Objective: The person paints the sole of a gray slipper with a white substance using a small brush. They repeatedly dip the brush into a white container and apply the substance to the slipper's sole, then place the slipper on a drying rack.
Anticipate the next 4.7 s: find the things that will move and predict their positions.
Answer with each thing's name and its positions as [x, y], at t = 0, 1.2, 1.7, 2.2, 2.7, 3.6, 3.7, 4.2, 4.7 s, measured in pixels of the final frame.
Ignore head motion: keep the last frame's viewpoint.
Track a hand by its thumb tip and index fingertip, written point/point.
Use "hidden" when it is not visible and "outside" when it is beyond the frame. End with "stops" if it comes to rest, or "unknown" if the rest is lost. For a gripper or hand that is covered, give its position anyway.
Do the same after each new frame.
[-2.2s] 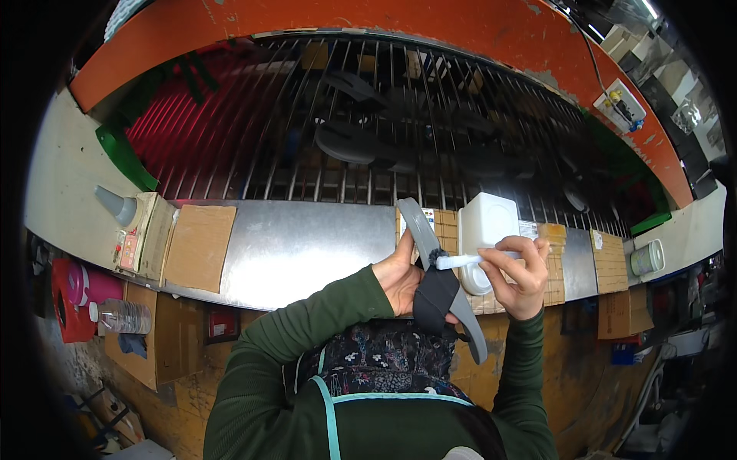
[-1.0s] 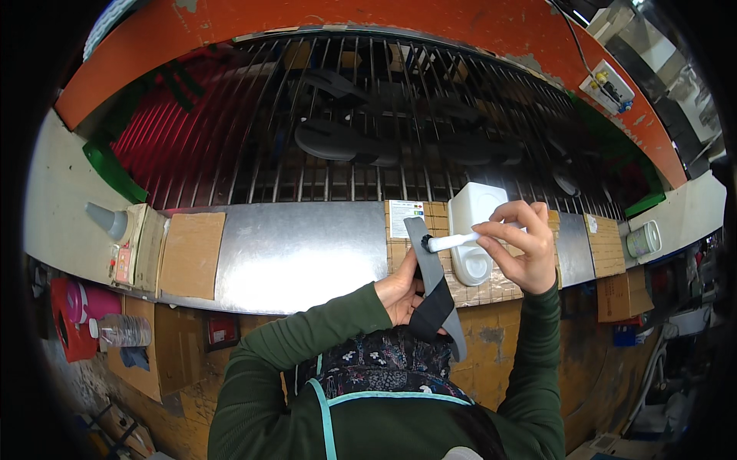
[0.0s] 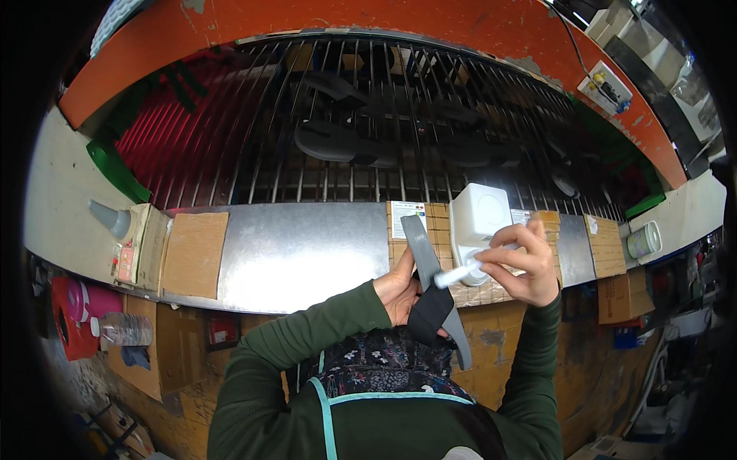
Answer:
gray slipper with black strap: [435, 290] [301, 253] [299, 251] [288, 236] [282, 202] [354, 285] [362, 285] [390, 269] [397, 250]
gray slipper with black strap: [336, 90] [332, 111] hidden hidden hidden hidden hidden hidden hidden
small white brush: [470, 269] hidden hidden hidden hidden [503, 282] [500, 279] [487, 284] [446, 283]
left hand: [406, 235]/[450, 271] [284, 279]/[287, 261] [290, 279]/[293, 264] [284, 269]/[289, 263] [285, 248]/[258, 212] [334, 307]/[341, 264] [337, 306]/[344, 262] [375, 285]/[375, 244] [392, 280]/[383, 247]
right hand: [483, 269]/[483, 257] [340, 105]/[337, 112] [411, 83]/[408, 91] [483, 97]/[471, 97] [479, 92]/[466, 89] [503, 286]/[506, 283] [500, 283]/[503, 279] [490, 287]/[486, 288] [448, 291]/[449, 278]

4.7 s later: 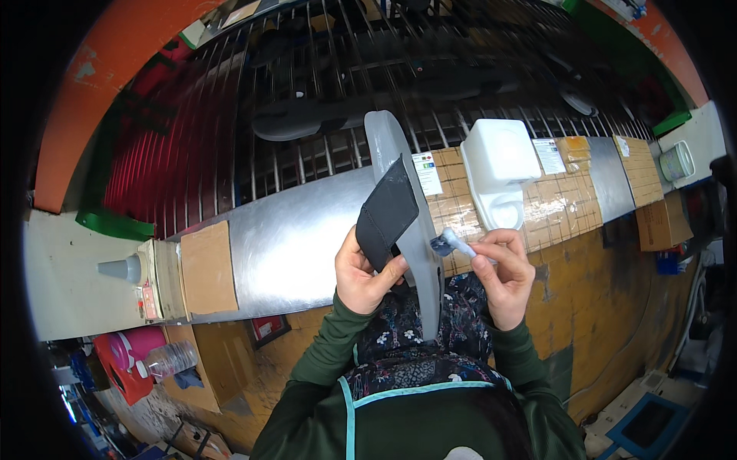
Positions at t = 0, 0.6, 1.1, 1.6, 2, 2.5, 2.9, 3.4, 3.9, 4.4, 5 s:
gray slipper with black strap: [403, 221] [405, 225] [410, 226] [411, 230] [411, 231] [410, 231] [408, 228] [405, 223] [402, 221] [394, 214] [384, 206]
small white brush: [468, 250] [452, 213] [460, 193] [465, 198] [465, 203] [465, 210] [462, 217] [461, 224] [460, 229] [456, 232] [452, 237]
left hand: [404, 258]/[387, 220] [406, 264]/[392, 233] [406, 267]/[394, 238] [408, 270]/[396, 240] [407, 270]/[396, 238] [406, 268]/[394, 238] [404, 266]/[392, 238] [402, 260]/[385, 236] [401, 259]/[385, 232] [394, 251]/[379, 212] [387, 235]/[368, 199]
right hand: [471, 259]/[470, 244] [461, 223]/[460, 207] [470, 202]/[473, 185] [475, 205]/[477, 191] [477, 207]/[478, 193] [481, 215]/[478, 198] [477, 220]/[476, 205] [474, 226]/[472, 213] [473, 230]/[471, 217] [469, 232]/[469, 220] [463, 239]/[461, 225]

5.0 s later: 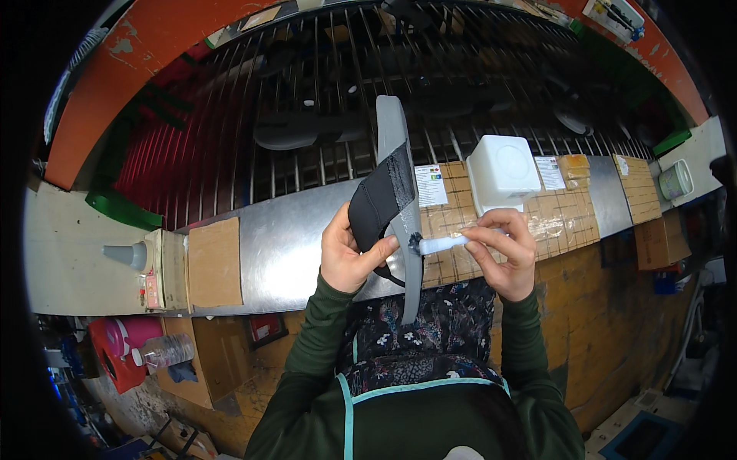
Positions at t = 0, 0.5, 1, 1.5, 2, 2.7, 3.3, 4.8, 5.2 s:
gray slipper with black strap: [395, 209] [387, 202] [404, 216] [372, 198] [367, 199] [369, 194] [364, 187] [388, 188] [405, 190]
small white brush: [456, 242] [452, 247] [456, 205] [455, 250] [455, 244] [460, 236] [464, 241] [482, 218] [480, 205]
left hand: [396, 236]/[380, 203] [389, 227]/[372, 193] [408, 255]/[385, 193] [388, 225]/[352, 197] [391, 233]/[354, 207] [394, 226]/[355, 198] [383, 215]/[347, 194] [390, 187]/[384, 181] [390, 178]/[397, 177]
right hand: [466, 244]/[465, 231] [461, 251]/[461, 237] [463, 216]/[459, 205] [460, 257]/[452, 249] [465, 253]/[464, 240] [472, 244]/[472, 230] [474, 250]/[476, 236] [493, 226]/[493, 212] [493, 212]/[492, 199]

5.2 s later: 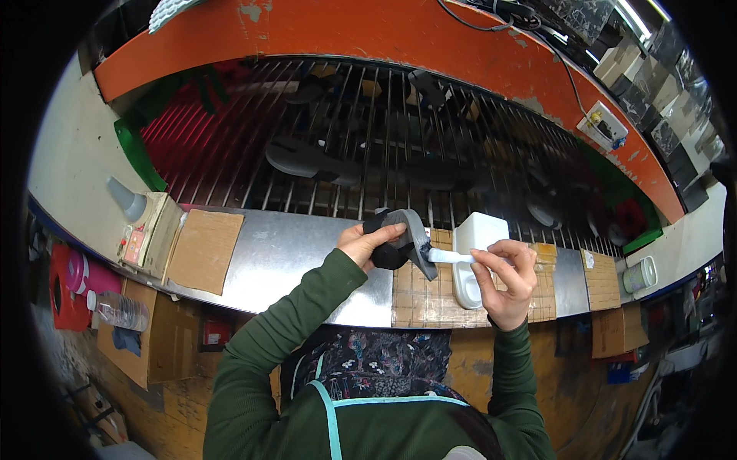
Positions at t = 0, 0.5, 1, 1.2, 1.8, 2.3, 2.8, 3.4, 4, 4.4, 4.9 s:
gray slipper with black strap: [403, 238] [409, 243] [408, 247] [408, 248] [375, 264] [352, 250] [356, 250] [362, 250] [355, 261] [342, 250] [329, 233]
small white brush: [465, 258] [461, 254] [457, 247] [456, 247] [454, 250] [390, 286] [411, 266] [395, 260] [392, 248] [386, 289] [398, 267]
left hand: [395, 224]/[399, 227] [393, 220]/[406, 233] [393, 229]/[407, 241] [393, 232]/[408, 243] [363, 247]/[380, 246] [341, 261]/[353, 248] [345, 265]/[353, 245] [348, 262]/[349, 225] [338, 272]/[348, 249] [328, 273]/[337, 251] [305, 238]/[310, 213]
right hand: [473, 266]/[475, 253] [473, 258]/[473, 246] [465, 247]/[467, 235] [463, 247]/[464, 235] [457, 256]/[454, 244] [402, 296]/[403, 282] [412, 288]/[416, 274] [397, 280]/[400, 265] [411, 252]/[414, 241] [408, 288]/[405, 276] [405, 278]/[406, 266]

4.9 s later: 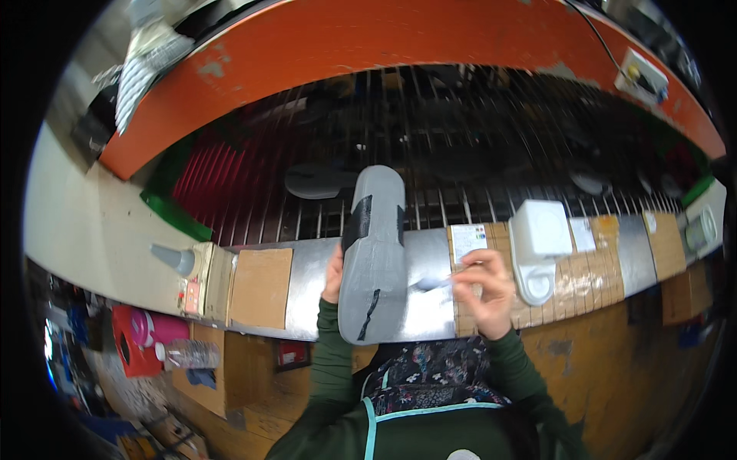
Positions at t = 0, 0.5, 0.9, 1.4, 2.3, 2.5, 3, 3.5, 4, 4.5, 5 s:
gray slipper with black strap: [374, 253] [243, 195] [220, 190] [219, 203] hidden hidden hidden hidden hidden hidden hidden
gray slipper with black strap: [326, 181] [326, 181] [326, 181] [326, 181] [416, 276] [415, 288] [417, 297] [381, 273] [383, 267] [449, 290] [463, 294]
small white brush: [447, 282] [492, 282] [505, 273] [505, 278] [568, 321] [557, 297] [559, 293] [555, 293] [555, 298] [546, 277] [492, 281]
left hand: [350, 264]/[352, 236] [226, 199]/[226, 206] [219, 192]/[216, 201] [223, 197]/[220, 206] [445, 332]/[464, 309] [407, 313]/[403, 257] [411, 345]/[412, 317] [339, 301]/[371, 277] [350, 316]/[361, 272] [404, 300]/[437, 279] [425, 331]/[454, 290]
right hand: [456, 291]/[455, 279] [494, 282]/[489, 276] [513, 274]/[496, 264] [513, 277]/[504, 273] [568, 327]/[568, 325] [562, 306]/[563, 305] [563, 298]/[564, 294] [559, 297]/[560, 294] [561, 301]/[559, 306] [551, 293]/[558, 283] [498, 293]/[501, 280]

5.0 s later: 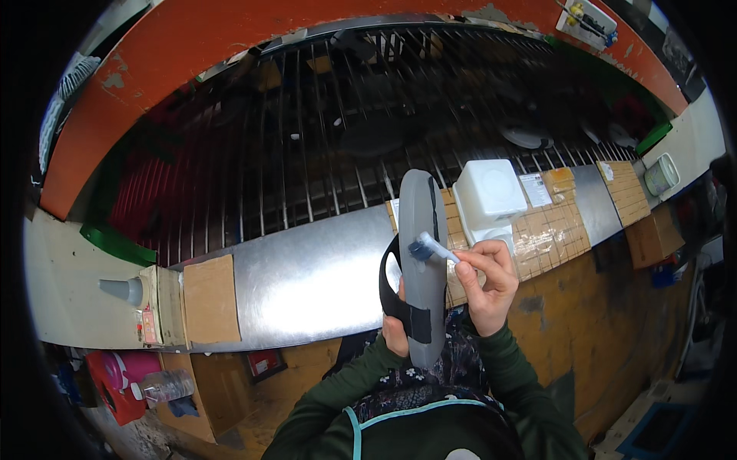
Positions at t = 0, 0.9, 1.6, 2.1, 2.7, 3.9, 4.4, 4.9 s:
gray slipper with black strap: [419, 270] [418, 269] [422, 270] [421, 269] [426, 269] [425, 254] [420, 248] [408, 256]
small white brush: [447, 253] [479, 204] [481, 219] [477, 221] [477, 227] [470, 241] [463, 249] [446, 231]
left hand: [384, 318]/[408, 268] [394, 333]/[420, 293] [397, 324]/[423, 280] [395, 311]/[419, 265] [396, 293]/[417, 259] [387, 271]/[406, 237] [378, 269]/[404, 223] [331, 263]/[392, 227]
right hand: [455, 265]/[457, 250] [489, 213]/[490, 200] [489, 226]/[492, 211] [487, 228]/[489, 213] [486, 232]/[489, 218] [481, 245]/[482, 230] [477, 251]/[477, 237] [457, 238]/[461, 223]

